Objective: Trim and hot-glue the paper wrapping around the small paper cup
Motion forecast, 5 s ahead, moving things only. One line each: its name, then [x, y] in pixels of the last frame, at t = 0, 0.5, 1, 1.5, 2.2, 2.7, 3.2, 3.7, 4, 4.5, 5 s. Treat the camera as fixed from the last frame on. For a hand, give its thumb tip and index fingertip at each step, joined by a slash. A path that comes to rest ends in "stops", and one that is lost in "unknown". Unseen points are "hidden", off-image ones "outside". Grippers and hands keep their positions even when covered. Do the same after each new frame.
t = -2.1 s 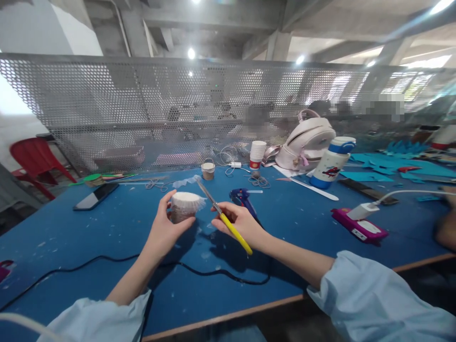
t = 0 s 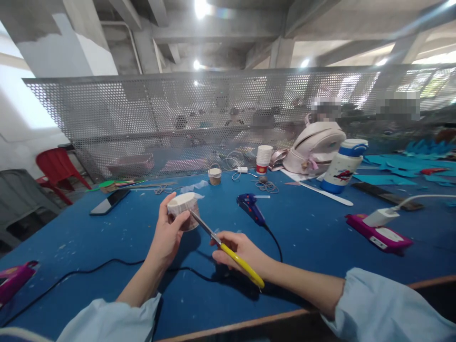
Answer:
small paper cup with lacy wrapping: [185, 211] [187, 211] [184, 210] [183, 209] [184, 210] [185, 210] [185, 211] [190, 213] [192, 215] [194, 217] [197, 220]
red and yellow scissors: [224, 247] [224, 246] [224, 250] [221, 246] [222, 245] [223, 245] [225, 243] [231, 240] [235, 236] [237, 232] [241, 232]
left hand: [189, 209]/[174, 194] [188, 214]/[178, 193] [182, 207]/[174, 195] [182, 208]/[172, 199] [182, 208]/[173, 199] [184, 208]/[175, 199] [185, 210]/[176, 196] [189, 213]/[181, 195] [191, 215]/[185, 195] [193, 218]/[188, 196] [194, 220]/[192, 197]
right hand: [208, 257]/[212, 249] [208, 254]/[212, 248] [209, 260]/[213, 252] [206, 254]/[211, 247] [206, 252]/[212, 248] [206, 251]/[214, 250] [209, 250]/[217, 250] [216, 252]/[223, 248] [221, 248]/[225, 246] [227, 242]/[230, 245] [231, 246]/[236, 246]

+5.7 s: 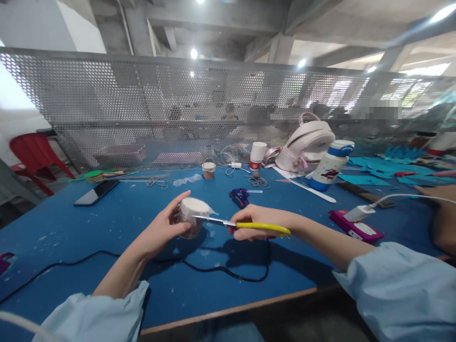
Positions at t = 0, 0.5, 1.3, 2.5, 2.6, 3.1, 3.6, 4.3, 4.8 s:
left hand: [192, 223]/[190, 192] [192, 227]/[191, 194] [192, 226]/[191, 194] [194, 226]/[192, 194] [193, 228]/[193, 195] [194, 233]/[196, 199] [194, 232]/[196, 199] [192, 231]/[194, 198] [188, 213]/[179, 188]
right hand: [232, 239]/[232, 238] [233, 238]/[235, 238] [232, 237]/[233, 239] [230, 239]/[230, 241] [230, 240]/[231, 241] [236, 244]/[239, 242] [233, 242]/[236, 242] [233, 247]/[239, 243] [225, 229]/[224, 219]

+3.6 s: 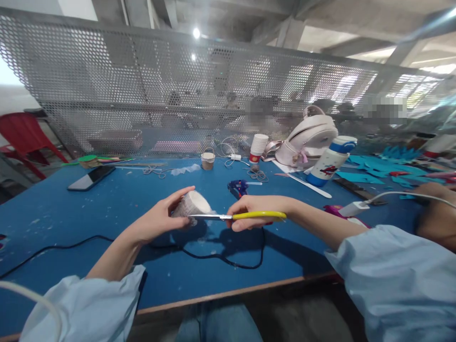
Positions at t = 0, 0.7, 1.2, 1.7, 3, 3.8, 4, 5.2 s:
small paper cup with lacy wrapping: [192, 207] [190, 206] [183, 199] [188, 205] [176, 201] [191, 201] [191, 202] [206, 194]
red and yellow scissors: [235, 217] [235, 219] [234, 211] [215, 202] [223, 205] [226, 215] stops
left hand: [191, 220]/[194, 188] [190, 219]/[192, 187] [186, 202]/[177, 176] [188, 218]/[186, 188] [187, 200]/[176, 183] unknown
right hand: [230, 231]/[233, 231] [230, 235]/[236, 232] [223, 218]/[222, 208] [207, 202]/[203, 192] [220, 210]/[218, 204] [177, 212]/[196, 177] [181, 211]/[198, 178] [206, 198]/[205, 175]

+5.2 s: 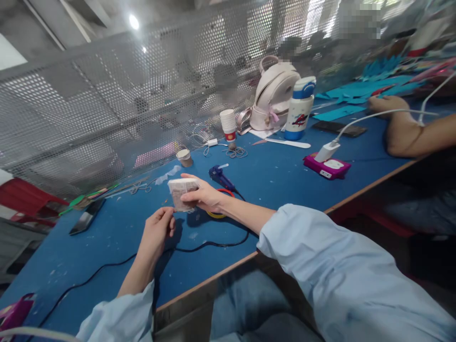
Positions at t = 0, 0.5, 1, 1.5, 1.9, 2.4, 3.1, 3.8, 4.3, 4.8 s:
small paper cup with lacy wrapping: [183, 195] [183, 190] [186, 183] [192, 172] [190, 175] [191, 180] [192, 180] [188, 181] [188, 182] [186, 186]
trimmed scrap of wrapping: hidden hidden [187, 223] [193, 229] [197, 233] [136, 247] [53, 267] [57, 265] stops
left hand: [178, 207]/[176, 213] [190, 205]/[192, 213] [188, 213]/[187, 224] [195, 214]/[198, 211] [193, 238]/[200, 239] [181, 226]/[185, 226] [55, 256]/[44, 265] [198, 248]/[213, 239] [137, 244]/[137, 249] [88, 240]/[79, 247]
right hand: [180, 200]/[179, 176] [176, 199]/[184, 170] [184, 190]/[187, 166] [189, 178]/[194, 156] [187, 180]/[191, 159] [189, 184]/[192, 163] [189, 184]/[191, 164] [186, 187]/[189, 165] [186, 188]/[188, 167] [183, 191]/[186, 171]

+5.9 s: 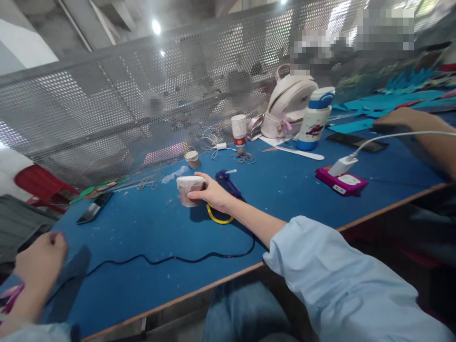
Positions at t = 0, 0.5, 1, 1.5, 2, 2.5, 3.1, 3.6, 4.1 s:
small paper cup with lacy wrapping: [190, 191] [184, 202] [176, 207] [176, 217] [186, 213] [185, 214] [183, 222] [178, 224] [175, 225]
blue hot glue gun: [224, 179] [224, 179] [224, 179] [224, 179] [224, 179] [224, 179] [225, 178] [226, 173] [217, 196]
right hand: [186, 196]/[191, 173] [182, 220]/[184, 183] [172, 216]/[178, 189] [171, 230]/[177, 206] [189, 232]/[181, 218] [202, 236]/[186, 216] [224, 187]/[228, 184] [220, 184]/[222, 187] [212, 208]/[218, 214]

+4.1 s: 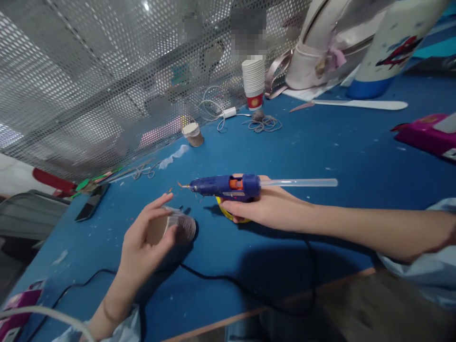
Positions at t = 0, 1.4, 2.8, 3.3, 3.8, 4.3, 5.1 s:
blue hot glue gun: [229, 187] [223, 221] [214, 229] [213, 231] [211, 231] [211, 230] [211, 237]
left hand: [173, 224]/[172, 214] [177, 224]/[176, 206] [159, 213]/[172, 213] [167, 215]/[172, 214] stops
right hand: [222, 205]/[231, 213] [232, 231]/[233, 231] [223, 240]/[222, 239] [218, 242]/[219, 242] [218, 242]/[218, 241] [216, 240]/[221, 241] [219, 247]/[221, 245]

